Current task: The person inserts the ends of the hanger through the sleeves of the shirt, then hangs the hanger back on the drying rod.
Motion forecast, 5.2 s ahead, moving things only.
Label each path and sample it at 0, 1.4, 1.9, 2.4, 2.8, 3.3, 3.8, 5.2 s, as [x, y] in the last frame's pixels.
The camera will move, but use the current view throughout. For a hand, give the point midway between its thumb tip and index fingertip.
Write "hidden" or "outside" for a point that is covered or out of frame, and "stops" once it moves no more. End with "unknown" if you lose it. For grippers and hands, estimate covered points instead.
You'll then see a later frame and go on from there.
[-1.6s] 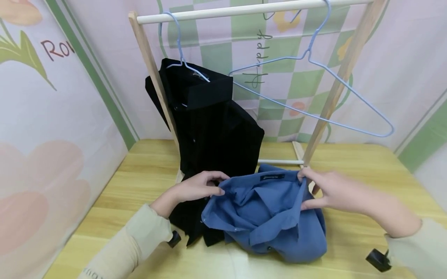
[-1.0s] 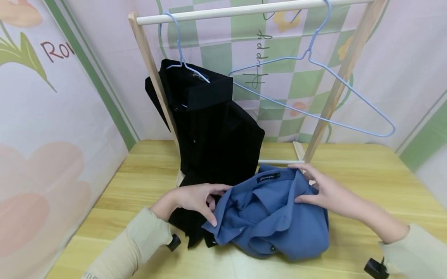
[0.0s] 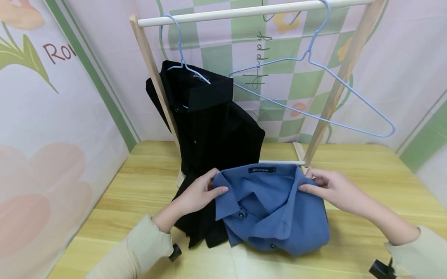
blue button-up shirt: [272, 211] [262, 222] [262, 225] [266, 221] [268, 211] [263, 225] [264, 227] [265, 218]
left hand: [234, 186] [227, 185] [227, 191] [226, 185] [216, 178] [216, 190] [227, 201] [216, 199]
right hand: [315, 188] [301, 179] [299, 204] [316, 210] [335, 185] [312, 204] [311, 199] [318, 182]

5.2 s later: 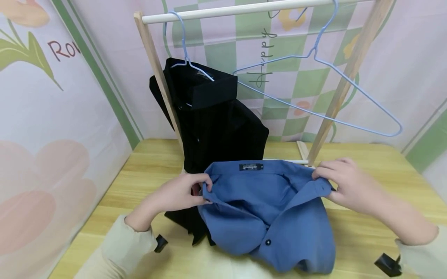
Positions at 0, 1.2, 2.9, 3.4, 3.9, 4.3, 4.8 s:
blue button-up shirt: [268, 217] [267, 219] [266, 220] [268, 233] [270, 213] [276, 200] [269, 202]
left hand: [219, 197] [220, 195] [218, 187] [217, 209] [216, 186] [214, 174] [206, 162]
right hand: [323, 181] [311, 183] [319, 193] unknown

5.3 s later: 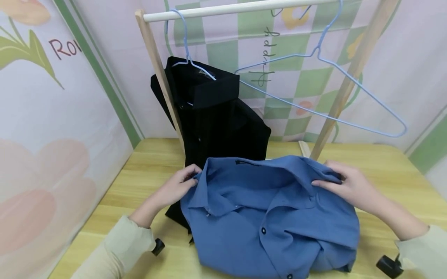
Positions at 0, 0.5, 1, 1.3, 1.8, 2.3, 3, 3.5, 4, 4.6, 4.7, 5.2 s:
left hand: [209, 178] [223, 191] [221, 192] [225, 192] [220, 181] [214, 175] [218, 177] [221, 169] [221, 172] [208, 178] [206, 175] [203, 168]
right hand: [329, 183] [329, 188] [321, 189] [312, 173] [309, 179] [318, 174] [320, 176] [322, 173] [316, 182] [321, 186] [321, 186] [318, 189]

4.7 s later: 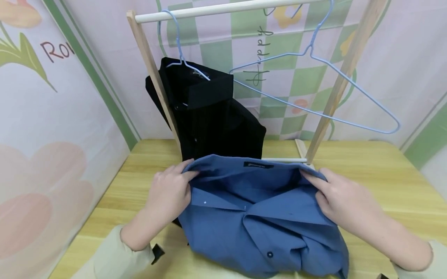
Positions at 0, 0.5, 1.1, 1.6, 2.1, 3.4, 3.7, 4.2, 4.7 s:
blue button-up shirt: [262, 215] [260, 215] [256, 209] [256, 217] [256, 218] [256, 216] [258, 218] [259, 220] [257, 225]
left hand: [202, 176] [199, 169] [199, 160] [193, 173] [203, 173] [198, 163] [200, 170] [198, 172] [201, 174]
right hand: [317, 184] [314, 187] [315, 185] [310, 195] [312, 190] [317, 196] [328, 201] [330, 206] [317, 203]

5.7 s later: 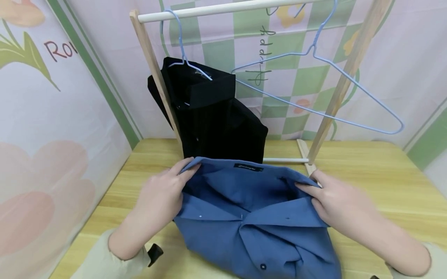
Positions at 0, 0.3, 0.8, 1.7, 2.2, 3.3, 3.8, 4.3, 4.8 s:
left hand: [197, 174] [200, 175] [201, 172] [204, 165] [204, 167] [203, 172] [204, 173] stops
right hand: [312, 188] [310, 191] [306, 198] [299, 188] [305, 174] [383, 109] [391, 97] [371, 108] [377, 108]

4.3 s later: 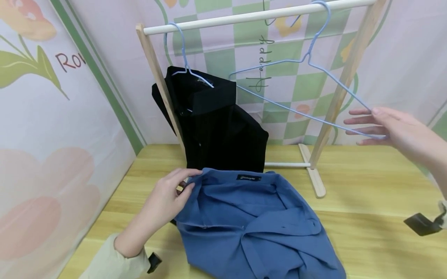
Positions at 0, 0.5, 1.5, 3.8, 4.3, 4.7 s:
light blue wire hanger: [307, 61] [306, 59] [338, 45] [336, 124] [300, 160] [287, 165]
right hand: [369, 112] [374, 112] [405, 110] [430, 171] [396, 188] [385, 194]

